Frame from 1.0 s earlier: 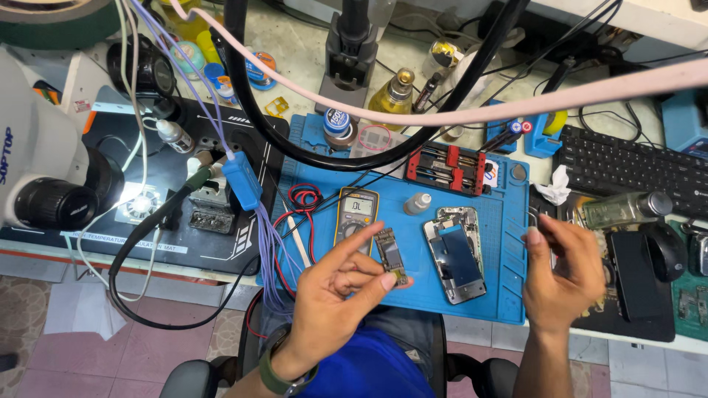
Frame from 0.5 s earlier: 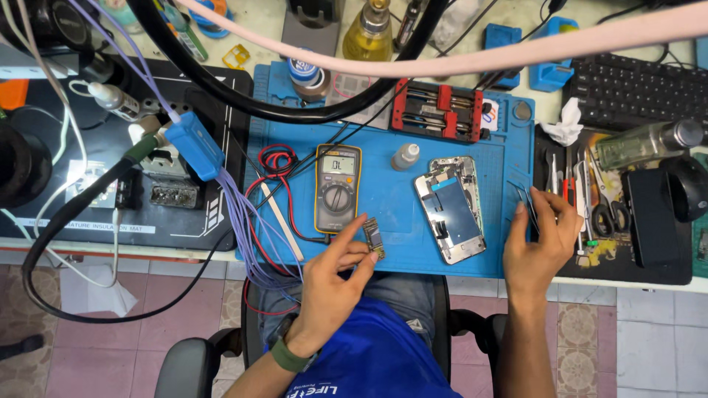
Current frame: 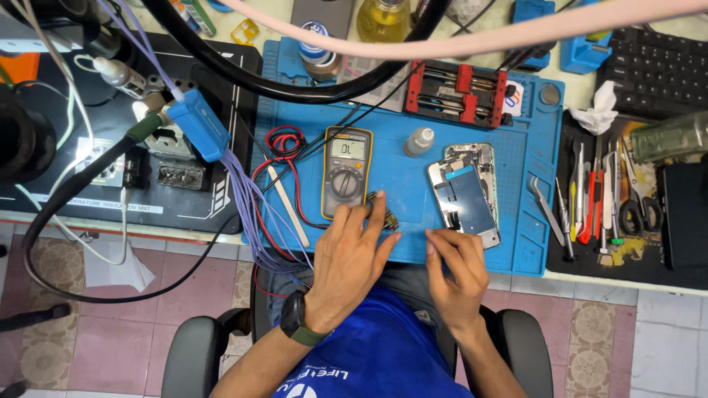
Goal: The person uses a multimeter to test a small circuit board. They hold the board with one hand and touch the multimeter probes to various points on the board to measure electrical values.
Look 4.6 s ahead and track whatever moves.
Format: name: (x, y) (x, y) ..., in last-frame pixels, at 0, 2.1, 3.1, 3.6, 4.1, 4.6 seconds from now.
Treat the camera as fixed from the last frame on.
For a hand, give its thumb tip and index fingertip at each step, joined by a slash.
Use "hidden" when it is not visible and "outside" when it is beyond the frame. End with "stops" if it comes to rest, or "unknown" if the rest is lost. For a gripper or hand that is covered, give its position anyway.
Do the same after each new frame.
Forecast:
red multimeter probe: hidden (499, 340) (517, 316) (472, 294) (454, 264) (443, 306)
black multimeter probe: hidden (509, 303) (498, 282) (463, 276) (450, 247) (428, 290)
left hand: (398, 237)/(383, 194) (453, 395)/(450, 397) (367, 215)/(360, 213) (373, 211)/(354, 175) (396, 249)/(400, 222) (393, 283)/(406, 259)
right hand: (429, 241)/(428, 229) (498, 315)/(517, 277) (526, 315)/(520, 269) (519, 334)/(487, 245) (477, 283)/(448, 219) (404, 303)/(406, 260)

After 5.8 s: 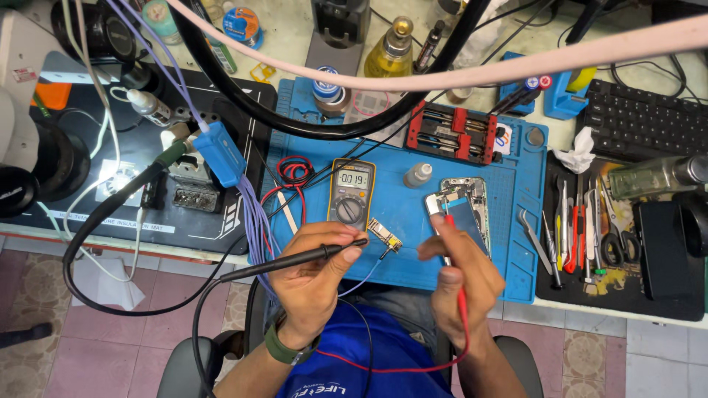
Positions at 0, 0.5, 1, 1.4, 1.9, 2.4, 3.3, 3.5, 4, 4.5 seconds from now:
red multimeter probe: (458, 276) (394, 256) (416, 258) (454, 277) (457, 299) (429, 304) (400, 296) (399, 294) (397, 261) (493, 230)
black multimeter probe: (310, 255) (308, 265) (350, 262) (372, 277) (381, 288) (384, 296) (329, 300) (332, 308) (344, 282) (323, 226)
left hand: (353, 251)/(346, 240) (337, 257)/(352, 238) (388, 252)/(387, 229) (358, 259)/(367, 246) (365, 266)/(379, 255) (367, 269)/(380, 254) (375, 256)/(388, 240) (369, 254)/(387, 240) (376, 239)/(389, 216) (350, 222)/(332, 207)
right hand: (438, 274)/(433, 221) (370, 262)/(370, 251) (385, 253)/(391, 239) (455, 289)/(434, 252) (429, 271)/(400, 271) (403, 289)/(415, 279) (388, 301)/(393, 306) (387, 301)/(390, 304) (389, 273)/(391, 266) (487, 227)/(489, 210)

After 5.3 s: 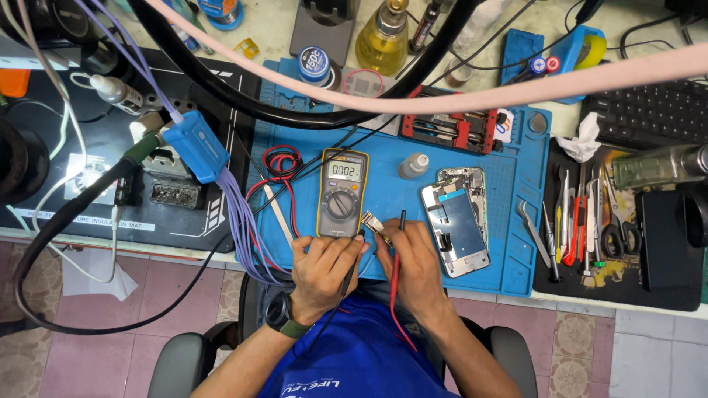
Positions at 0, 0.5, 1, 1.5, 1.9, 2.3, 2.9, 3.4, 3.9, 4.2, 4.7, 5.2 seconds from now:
red multimeter probe: (397, 260) (429, 265) (491, 241) (458, 248) (431, 246) (433, 246) (424, 258) (422, 258) (420, 257) (419, 256) (412, 259) (405, 262)
black multimeter probe: (351, 271) (357, 268) (362, 271) (365, 278) (362, 285) (360, 287) (359, 291) (359, 291) (359, 291) (359, 290) stops
left hand: (363, 247)/(361, 239) (371, 249)/(366, 238) (375, 252)/(373, 239) (380, 258)/(379, 246) stops
right hand: (377, 241)/(381, 229) (413, 247)/(428, 216) (475, 213)/(480, 195) (422, 213)/(429, 204) (389, 225)/(390, 221) (391, 224)/(395, 219) (392, 231)/(395, 225) (392, 231)/(397, 228) (390, 231)/(393, 227) (389, 231)/(394, 226) (388, 235)/(391, 225) (386, 239)/(387, 229)

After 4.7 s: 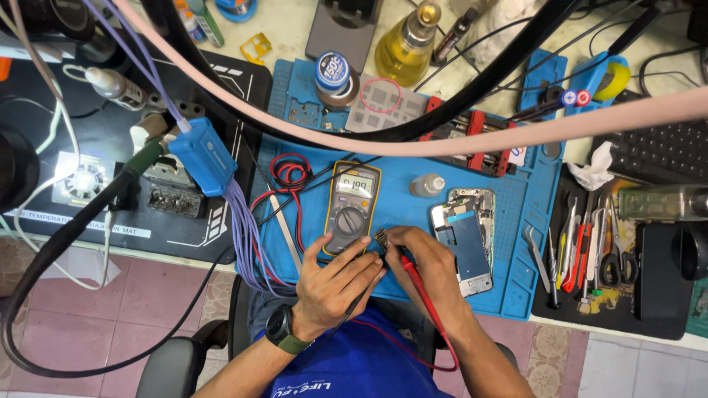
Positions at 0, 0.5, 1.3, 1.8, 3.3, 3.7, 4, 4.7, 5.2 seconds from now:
red multimeter probe: (413, 274) (404, 276) (404, 273) (473, 255) (427, 248) (416, 260) (404, 265) (432, 248) (427, 254)
right hand: (390, 247)/(393, 239) (386, 250)/(389, 241) (386, 247)/(387, 240) (439, 218)/(448, 212) (390, 235)/(392, 230) (388, 243)/(389, 236) (391, 253)/(387, 237) (394, 235)/(394, 227) (393, 240)/(394, 232)

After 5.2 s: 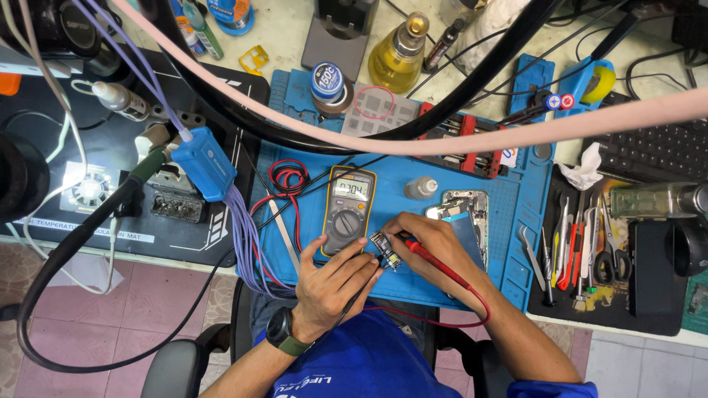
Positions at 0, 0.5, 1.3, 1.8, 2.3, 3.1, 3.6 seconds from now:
red multimeter probe: (425, 254) (425, 255) (426, 255) (426, 255) (426, 255) (416, 261) (404, 265)

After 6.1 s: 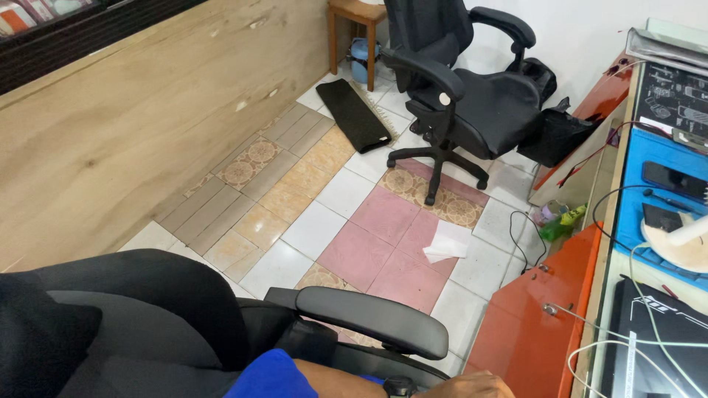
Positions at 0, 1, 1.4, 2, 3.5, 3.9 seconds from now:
right hand: (532, 379)/(540, 374) outside outside outside outside outside

